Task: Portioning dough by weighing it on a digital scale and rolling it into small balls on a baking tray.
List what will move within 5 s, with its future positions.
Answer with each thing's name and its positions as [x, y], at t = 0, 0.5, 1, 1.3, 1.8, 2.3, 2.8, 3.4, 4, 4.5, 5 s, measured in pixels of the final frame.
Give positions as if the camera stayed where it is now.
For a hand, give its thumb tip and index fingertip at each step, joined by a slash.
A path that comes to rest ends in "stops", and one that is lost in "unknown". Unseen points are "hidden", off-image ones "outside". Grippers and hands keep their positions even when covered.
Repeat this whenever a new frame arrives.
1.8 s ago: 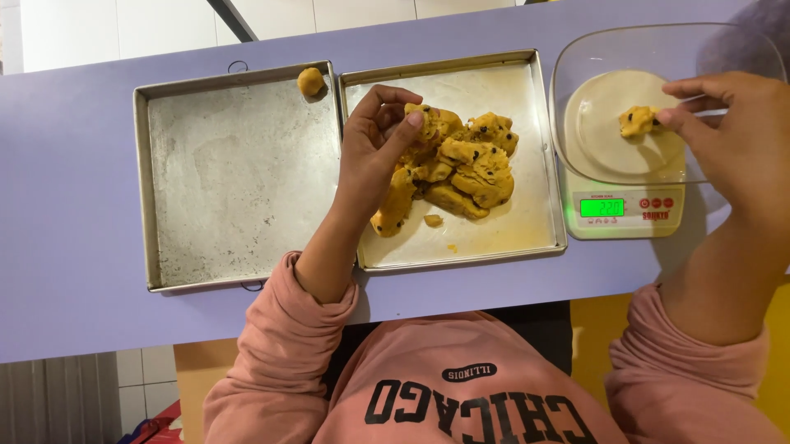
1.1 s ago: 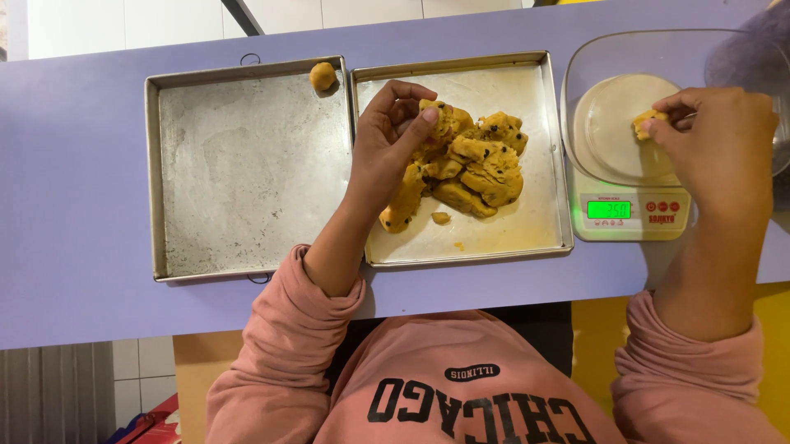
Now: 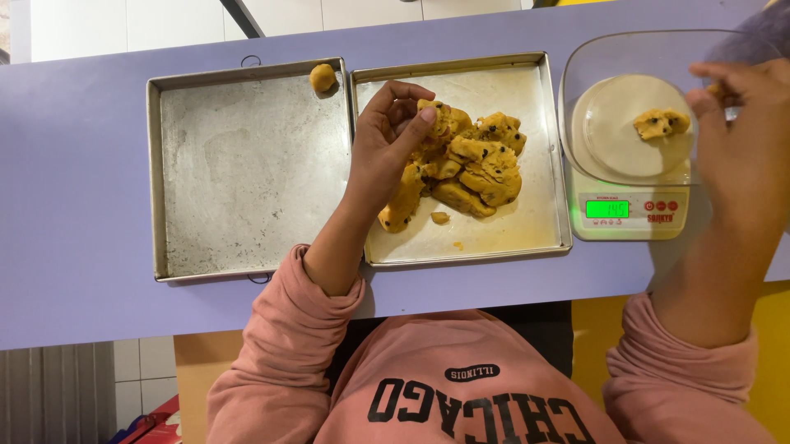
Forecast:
chocolate chip dough chunk: [430, 112] [442, 120] [456, 128] [460, 136] [447, 120] stops
left hand: [433, 112]/[430, 103] [446, 123]/[443, 108] [464, 140]/[462, 116] [468, 143]/[471, 118] [449, 124]/[454, 107] [451, 125]/[456, 107] [453, 127]/[457, 110] [453, 127]/[459, 110] [453, 126]/[458, 111] [454, 127]/[457, 109] [454, 127]/[453, 97]
right hand: [694, 97]/[687, 67] [473, 141]/[486, 123] [469, 134]/[467, 135] [501, 139]/[504, 120] [688, 116]/[708, 91] [648, 124]/[649, 112] [647, 122]/[647, 120] [671, 113]/[655, 112] [694, 90]/[669, 85] [477, 111]/[470, 96] [464, 119]/[458, 98]

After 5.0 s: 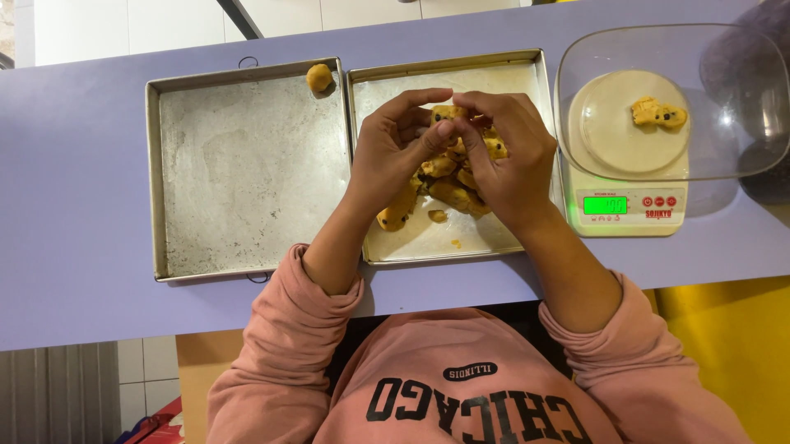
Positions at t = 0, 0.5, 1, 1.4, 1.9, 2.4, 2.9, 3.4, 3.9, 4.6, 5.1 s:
tiny dough bit: hidden hidden hidden hidden hidden [664, 73] [644, 100] [628, 122] stops
left hand: [450, 123]/[449, 94] [449, 122]/[453, 96] [453, 126]/[456, 101] [452, 127]/[454, 104] [450, 125]/[457, 111] [444, 120]/[450, 114] [446, 122]/[451, 112] stops
right hand: [459, 116]/[453, 95] [458, 114]/[456, 98] [464, 114]/[458, 96] [462, 118]/[461, 98] [461, 121]/[461, 110] [667, 84]/[668, 66] [542, 98]/[541, 80] [463, 122]/[456, 100] [480, 117]/[473, 99] [682, 104]/[683, 95] [639, 103]/[659, 94]

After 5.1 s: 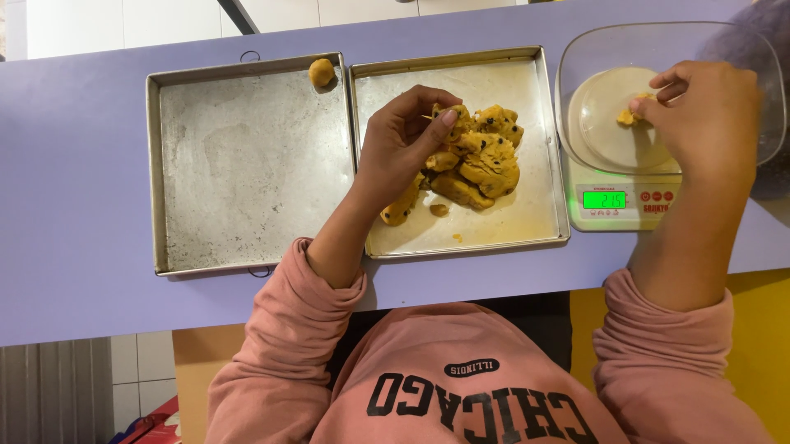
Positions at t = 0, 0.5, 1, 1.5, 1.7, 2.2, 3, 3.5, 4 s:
yellow dough portion: [647, 104] [647, 104] [647, 104] [647, 104] [647, 104] [647, 104] [650, 107] [662, 91] [549, 63]
chocolate chip dough chunk: [451, 117] [449, 117] [450, 119] [449, 118] [454, 123] [448, 125] [445, 119] [443, 119] [430, 110]
tiny dough bit: [626, 117] [619, 114] [717, 51] [718, 63] [526, 123] hidden hidden hidden hidden
left hand: [454, 117]/[458, 110] [452, 117]/[456, 109] [452, 118]/[456, 111] [452, 118]/[456, 109] [458, 124]/[466, 111] [465, 132]/[463, 115] [453, 116]/[455, 113] [451, 117]/[454, 114] [441, 108]/[440, 105]
right hand: [635, 101]/[654, 93] [629, 116]/[625, 108] [730, 50]/[719, 36] [700, 78]/[724, 49] [527, 126]/[533, 111] [469, 123]/[465, 104] [636, 121]/[644, 95] [649, 103]/[662, 79] [572, 60]/[542, 40]

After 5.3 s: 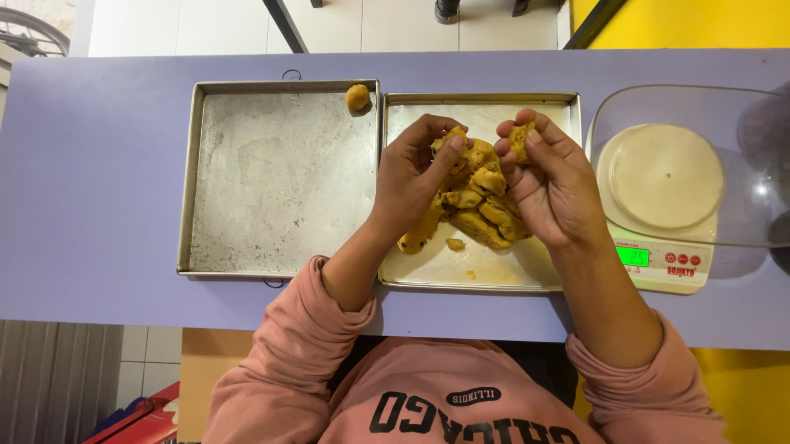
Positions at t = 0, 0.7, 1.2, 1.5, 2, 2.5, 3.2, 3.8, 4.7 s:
yellow dough portion: [522, 142] [531, 144] [529, 152] [529, 157] [528, 169] [529, 166] [530, 161] [526, 148] [534, 159]
left hand: [459, 139]/[465, 130] [460, 140]/[464, 133] [459, 142]/[463, 134] [459, 142]/[464, 133] [462, 142]/[466, 135] [465, 145]/[464, 141] stops
right hand: [533, 136]/[521, 117] [547, 127]/[534, 120] [576, 123]/[563, 183] [565, 129]/[536, 140] [550, 130]/[532, 130] [569, 124]/[559, 184] [543, 133]/[536, 130] [551, 133]/[536, 129] [562, 133]/[540, 143]

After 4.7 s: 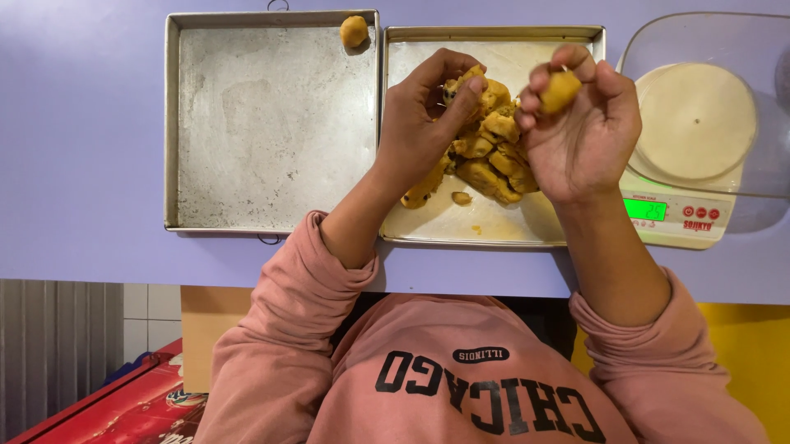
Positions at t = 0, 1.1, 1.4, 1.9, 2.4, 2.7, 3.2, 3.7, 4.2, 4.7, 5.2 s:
yellow dough portion: [559, 91] [538, 73] [548, 73] [534, 79] [554, 77] [546, 83] [537, 88] [546, 85] [556, 65] [553, 63] [531, 83]
left hand: [481, 81]/[477, 83] [481, 84]/[479, 82] [479, 81]/[478, 79] [479, 81]/[478, 80] [480, 82]/[478, 80] [479, 82]/[478, 80] [478, 81]/[477, 80] [478, 81]/[477, 78] [478, 80]/[477, 79] [481, 83]/[484, 80] [466, 70]/[476, 55]
right hand: [589, 65]/[562, 78] [560, 62]/[545, 55] [573, 57]/[558, 58] [552, 70]/[538, 55] [553, 64]/[554, 61] [557, 62]/[542, 66] [545, 70]/[547, 57] [560, 63]/[560, 55] [571, 58]/[554, 37] [543, 68]/[550, 41] [545, 72]/[533, 55]

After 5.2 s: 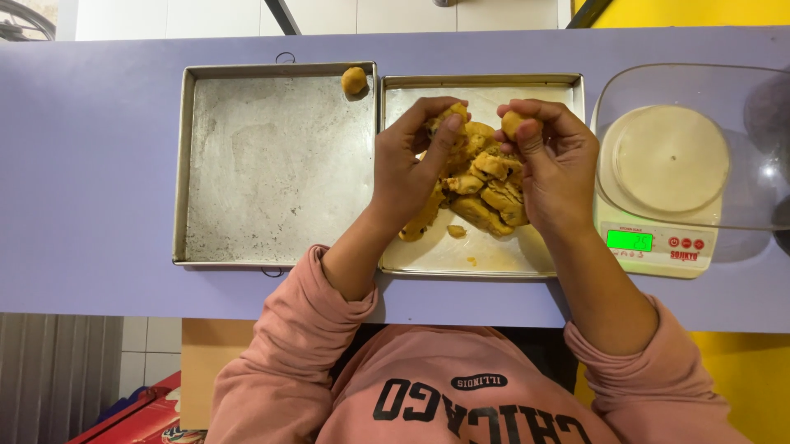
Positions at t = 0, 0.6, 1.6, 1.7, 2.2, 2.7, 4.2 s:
yellow dough portion: [516, 125] [310, 55] [328, 71] stops
chocolate chip dough chunk: [451, 118] hidden [458, 139] [462, 138] [474, 119] [480, 133] [525, 108]
left hand: [454, 117]/[463, 103] [475, 125]/[462, 136] [453, 113]/[477, 105] [457, 114]/[481, 111] [472, 131]/[463, 108] [489, 140]/[474, 116] [459, 115]/[463, 104]
right hand: [527, 116]/[515, 100] [323, 62]/[312, 47] [453, 116]/[436, 87] [467, 125]/[451, 95] [468, 151]/[481, 88] [475, 136]/[473, 109] [533, 104]/[522, 92]

